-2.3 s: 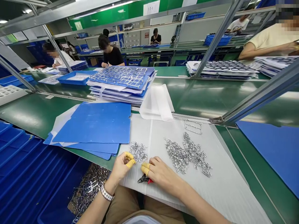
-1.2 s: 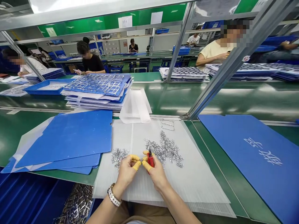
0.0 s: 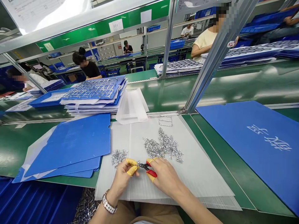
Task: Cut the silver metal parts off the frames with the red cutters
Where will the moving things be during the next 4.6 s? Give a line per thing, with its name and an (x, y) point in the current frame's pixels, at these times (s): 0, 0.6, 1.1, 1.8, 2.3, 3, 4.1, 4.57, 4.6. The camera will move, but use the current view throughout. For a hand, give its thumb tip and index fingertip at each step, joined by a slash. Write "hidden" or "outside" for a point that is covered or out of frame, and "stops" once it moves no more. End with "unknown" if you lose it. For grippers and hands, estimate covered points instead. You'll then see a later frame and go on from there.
red cutters: (148, 169) (147, 171) (147, 171) (152, 168) (155, 165) (129, 159) (145, 155) (142, 156) (141, 156)
left hand: (138, 165)/(137, 166) (137, 167)/(136, 167) (137, 167)/(136, 167) (136, 163)/(134, 159) (143, 162)/(142, 159) (123, 168)/(126, 167) (124, 160)/(127, 160) (124, 159)/(122, 160) (124, 159)/(122, 161)
right hand: (151, 171)/(147, 165) (150, 173)/(145, 166) (153, 173)/(146, 166) (154, 171)/(151, 165) (157, 168)/(153, 160) (131, 160)/(126, 157) (138, 159)/(137, 153) (134, 160)/(134, 154) (134, 161)/(134, 154)

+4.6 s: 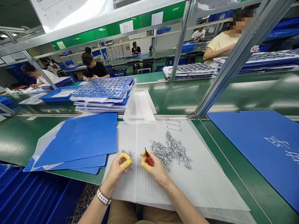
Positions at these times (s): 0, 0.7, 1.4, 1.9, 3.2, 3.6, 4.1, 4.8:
red cutters: (149, 158) (146, 157) (151, 159) (158, 164) (156, 172) (156, 173) (156, 174) (166, 168)
small silver metal part: (132, 161) (137, 159) (144, 159) (146, 161) (148, 167) (147, 168) (146, 169) (149, 166)
left hand: (132, 160)/(130, 161) (135, 157)/(133, 156) (144, 158)/(142, 157) (147, 161)/(145, 159) (145, 167)/(147, 167) (145, 168)/(147, 168) (144, 169)/(147, 170) (146, 166)/(147, 164)
right hand: (141, 162)/(141, 155) (140, 158)/(139, 152) (144, 160)/(146, 151) (163, 167)/(157, 159) (161, 174)/(154, 168) (161, 176)/(153, 168) (161, 177)/(152, 170) (167, 170)/(162, 163)

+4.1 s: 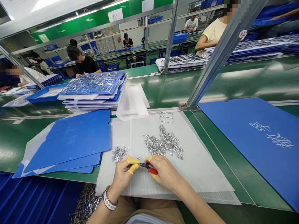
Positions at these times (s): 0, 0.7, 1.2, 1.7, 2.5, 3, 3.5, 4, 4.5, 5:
red cutters: (149, 167) (159, 160) (140, 156) (129, 152) (136, 152) (140, 151) (143, 151) (144, 149) (146, 150) (144, 152)
small silver metal part: hidden hidden hidden hidden (131, 157) (132, 151) (134, 152) (134, 153) (132, 155) (136, 155)
left hand: (138, 164)/(140, 165) (140, 160)/(141, 159) (120, 156)/(124, 153) (120, 161)/(122, 159) (126, 160)/(130, 157) (130, 154)/(130, 151) (134, 152)/(132, 151) (132, 152)/(131, 150) (132, 154)/(130, 151) (136, 155)/(135, 154)
right hand: (154, 169)/(146, 164) (160, 163)/(155, 156) (142, 159)/(138, 154) (130, 153)/(127, 151) (133, 159)/(130, 152) (132, 154)/(134, 150) (135, 153)/(137, 145) (138, 152)/(138, 145) (141, 154)/(141, 147) (138, 156)/(137, 149)

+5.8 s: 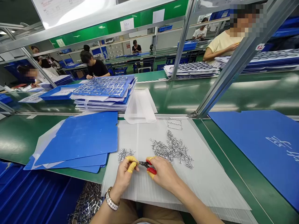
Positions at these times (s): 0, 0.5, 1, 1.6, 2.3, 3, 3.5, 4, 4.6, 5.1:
red cutters: (149, 167) (149, 168) (150, 170) (155, 168) (155, 169) (157, 168) (155, 170) (156, 171) (159, 168) (156, 164)
small silver metal part: (138, 162) (139, 164) (140, 166) (143, 163) (145, 165) (146, 164) (147, 165) (147, 166) (147, 166) (146, 163)
left hand: (135, 161)/(137, 162) (137, 164)/(139, 164) (137, 166)/(140, 166) (142, 162)/(141, 164) (143, 165)/(144, 165) (144, 165)/(144, 164) (145, 166)/(146, 165) (145, 167)/(148, 167) (145, 167)/(147, 166) (144, 163)/(143, 162)
right hand: (151, 169)/(147, 163) (153, 170)/(147, 164) (156, 172)/(148, 165) (159, 171)/(153, 166) (158, 173)/(153, 167) (159, 171)/(155, 165) (159, 173)/(154, 166) (160, 174)/(154, 167) (161, 171)/(157, 168) (153, 166)/(148, 160)

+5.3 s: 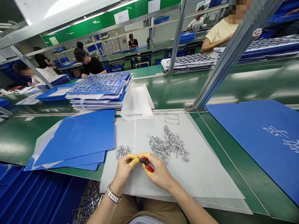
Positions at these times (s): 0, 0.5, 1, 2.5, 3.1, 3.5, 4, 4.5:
red cutters: (147, 164) (157, 156) (128, 154) (135, 147) (138, 152) (138, 153) (146, 157) (151, 155)
small silver metal part: hidden hidden hidden (122, 155) (131, 152) (132, 154) (133, 156) (142, 157)
left hand: (140, 159)/(139, 159) (144, 163)/(147, 159) (125, 164)/(127, 161) (121, 155)/(121, 154) (130, 152)/(130, 151) (132, 154)/(130, 153) (133, 155)/(132, 156) (142, 157)/(142, 157)
right hand: (147, 166)/(140, 159) (155, 157)/(152, 151) (130, 155)/(127, 152) (132, 151)/(130, 147) (132, 154)/(133, 146) (134, 155)/(134, 147) (146, 160)/(144, 155) (150, 157)/(147, 152)

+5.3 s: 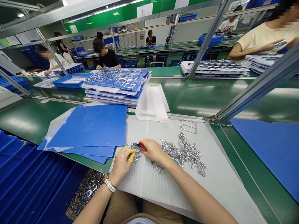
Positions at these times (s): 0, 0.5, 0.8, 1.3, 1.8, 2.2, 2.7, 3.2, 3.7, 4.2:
red cutters: (141, 147) (145, 143) (158, 145) (162, 154) (152, 153) (156, 151) (158, 155) (159, 155) (143, 143) (153, 144)
small silver metal part: hidden hidden hidden hidden (143, 153) (147, 153) (150, 155) hidden hidden hidden
left hand: (133, 153)/(136, 152) (142, 148)/(138, 148) (142, 147)/(138, 147) (140, 146)/(139, 147) (143, 152)/(144, 149) (143, 152)/(142, 150) (147, 155)/(146, 154) (143, 154)/(147, 155) (133, 142)/(136, 142) (139, 142)/(140, 145)
right hand: (143, 148)/(141, 147) (148, 146)/(143, 144) (155, 147)/(152, 143) (158, 155)/(154, 149) (144, 154)/(145, 151) (149, 152)/(149, 149) (153, 155)/(152, 150) (159, 156)/(155, 150) (147, 147)/(142, 144) (152, 148)/(149, 144)

